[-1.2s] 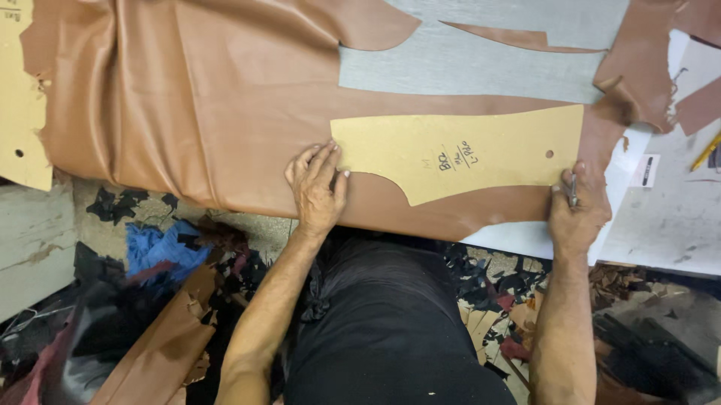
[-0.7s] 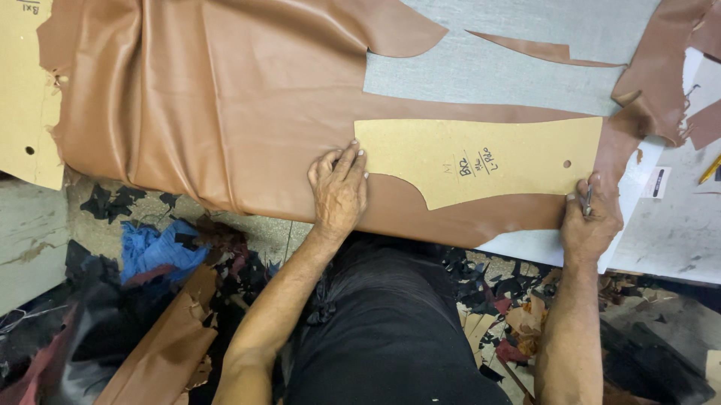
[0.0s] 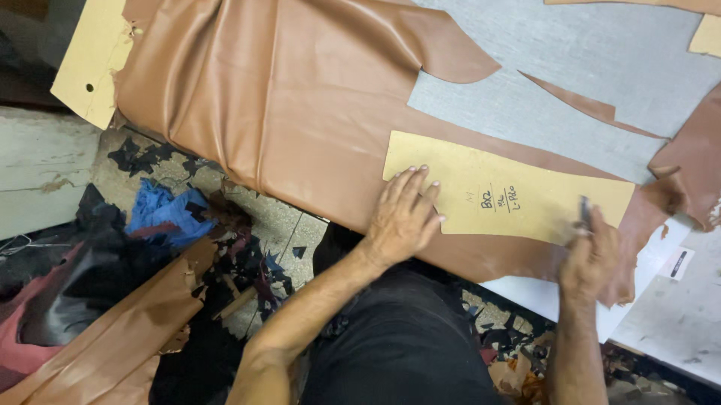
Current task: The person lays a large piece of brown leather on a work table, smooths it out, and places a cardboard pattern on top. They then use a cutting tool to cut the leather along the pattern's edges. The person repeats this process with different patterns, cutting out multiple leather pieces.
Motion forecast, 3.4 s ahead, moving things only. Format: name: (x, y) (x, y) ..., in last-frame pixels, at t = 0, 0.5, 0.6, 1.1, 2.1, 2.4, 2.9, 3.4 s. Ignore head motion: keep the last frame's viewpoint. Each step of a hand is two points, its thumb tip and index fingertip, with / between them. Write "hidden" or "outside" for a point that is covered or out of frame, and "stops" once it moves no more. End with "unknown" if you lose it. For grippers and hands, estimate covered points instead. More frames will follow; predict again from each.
small metal cutting knife: (585, 213) (402, 130) (398, 131) (548, 181) (587, 289) (618, 312) (397, 174) (393, 185)
left hand: (441, 211)/(433, 174) (474, 222)/(432, 164) (472, 223)/(430, 163) (462, 230)/(430, 157) (575, 252)/(599, 197) (563, 248)/(578, 213) (474, 160)/(456, 146) (451, 155)/(468, 169)
right hand: (580, 228)/(588, 203) (425, 146)/(412, 124) (420, 150)/(406, 125) (580, 207)/(565, 180) (585, 283)/(595, 271) (599, 323)/(614, 311) (394, 187)/(401, 173) (388, 184)/(394, 176)

